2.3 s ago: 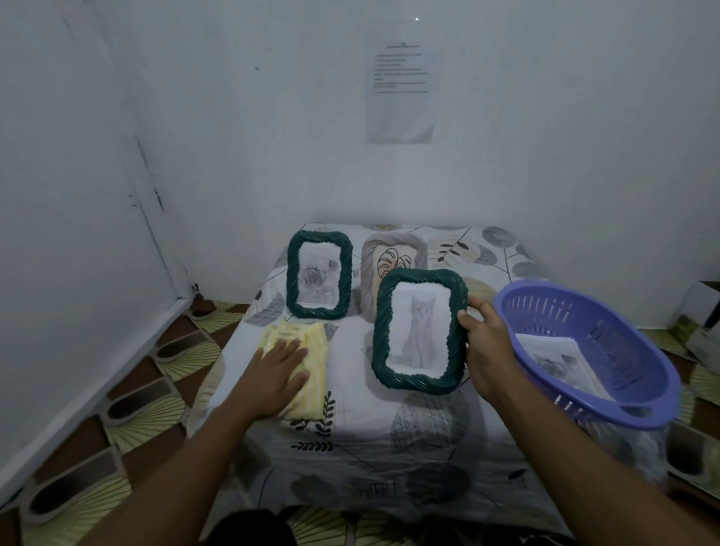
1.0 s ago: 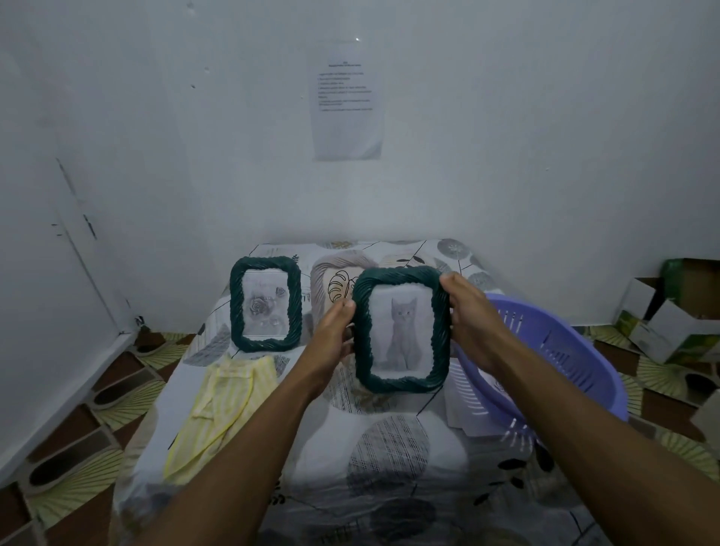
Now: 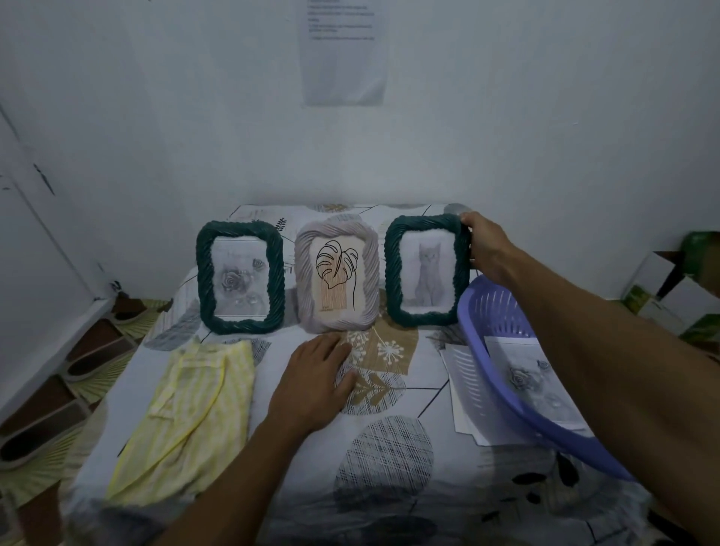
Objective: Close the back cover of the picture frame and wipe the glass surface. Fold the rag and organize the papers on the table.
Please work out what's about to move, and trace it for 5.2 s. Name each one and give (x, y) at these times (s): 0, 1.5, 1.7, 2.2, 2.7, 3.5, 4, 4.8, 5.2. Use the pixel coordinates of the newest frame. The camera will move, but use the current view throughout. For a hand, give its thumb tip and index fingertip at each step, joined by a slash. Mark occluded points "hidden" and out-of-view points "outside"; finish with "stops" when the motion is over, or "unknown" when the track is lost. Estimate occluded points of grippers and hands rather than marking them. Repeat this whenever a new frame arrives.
yellow striped rag: (189, 419) (189, 419) (189, 419) (181, 436) (209, 461) (310, 396) (335, 399) (304, 342) (307, 391)
left hand: (354, 370)/(348, 347) (336, 383)/(332, 365) (313, 412)/(309, 378) (192, 509)/(201, 445) (243, 384)/(241, 361) (235, 339)/(227, 334) (241, 336)/(243, 322) (177, 256)/(180, 265) (283, 290)/(281, 292)
right hand: (462, 221)/(450, 231) (380, 334)/(378, 317) (362, 404)/(359, 379) (362, 407)/(359, 382) (262, 432)/(275, 422) (356, 329)/(367, 319) (393, 339)/(396, 339) (429, 264)/(425, 268) (373, 317)/(354, 311)

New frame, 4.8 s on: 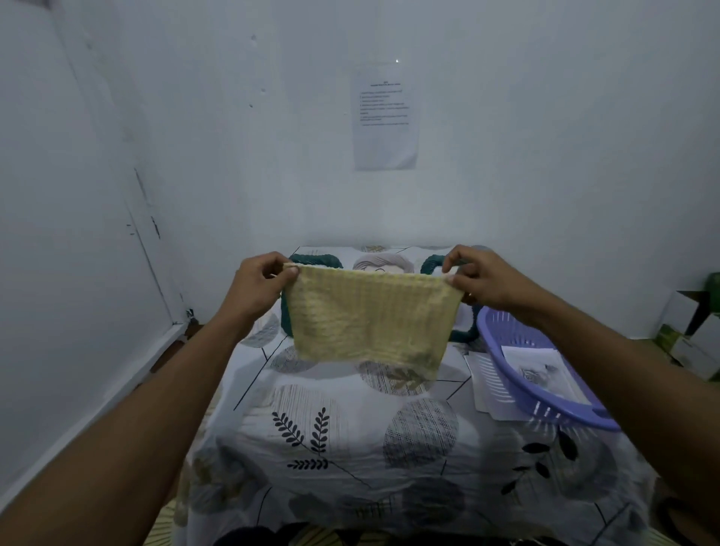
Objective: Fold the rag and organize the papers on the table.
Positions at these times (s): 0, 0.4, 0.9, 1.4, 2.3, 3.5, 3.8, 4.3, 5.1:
yellow striped rag: (371, 321) (376, 345) (391, 357) (387, 363) (388, 290) (392, 375) (391, 374) (334, 362) (268, 375)
left hand: (295, 269)/(296, 275) (360, 289)/(358, 290) (380, 302)/(386, 290) (384, 303)/(385, 295) (348, 256)/(354, 255) (362, 356)/(362, 347) (360, 359)/(364, 344) (329, 346)/(334, 339) (253, 369)/(246, 352)
right hand: (450, 276)/(447, 278) (415, 305)/(403, 301) (392, 300)/(394, 298) (388, 297)/(391, 299) (418, 255)/(421, 254) (414, 356)/(420, 356) (409, 354)/(411, 352) (355, 344)/(360, 329) (286, 369)/(289, 358)

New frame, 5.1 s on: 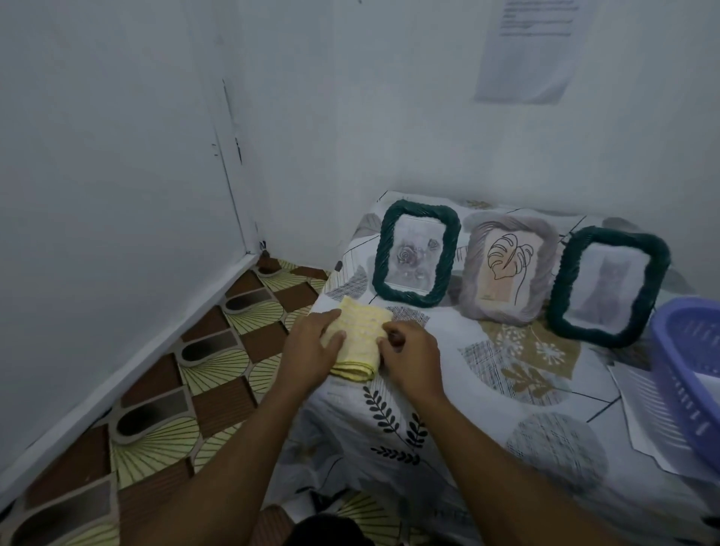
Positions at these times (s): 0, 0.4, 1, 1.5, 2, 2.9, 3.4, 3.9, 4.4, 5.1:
small stack of white papers: (629, 404) (629, 404) (629, 404) (643, 411) (624, 389) (536, 396) (528, 388) (544, 348) (542, 346) (537, 352)
purple plastic basket: (692, 371) (692, 371) outside outside outside outside stops
left hand: (343, 330)/(336, 309) (365, 335)/(358, 308) (604, 400)/(574, 394) (674, 424)/(628, 393) (650, 405)/(631, 363) (539, 355)/(545, 341) (534, 328)/(541, 318) (545, 331)/(546, 327) (545, 336)/(558, 326) (555, 339)/(557, 322)
right hand: (381, 337)/(384, 325) (415, 340)/(409, 328) (702, 414)/(710, 383) outside outside (607, 373)/(603, 353) (582, 373)/(574, 349) (597, 353)/(600, 334) (592, 354)/(580, 325) (587, 353)/(581, 331)

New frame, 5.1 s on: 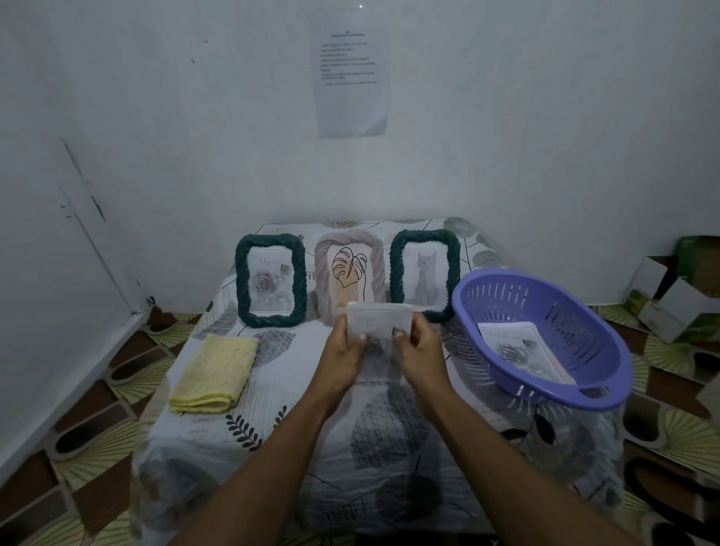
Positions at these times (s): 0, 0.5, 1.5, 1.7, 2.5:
small stack of white papers: (379, 341) (407, 313) (517, 349) (510, 344) (516, 350)
left hand: (369, 327)/(372, 312) (394, 303)/(399, 291) (477, 326)/(455, 300) (477, 327)/(456, 301) (477, 321)/(463, 299)
right hand: (398, 331)/(390, 315) (429, 302)/(422, 294) (519, 333)/(535, 331) (489, 347)/(521, 314) (489, 323)/(512, 297)

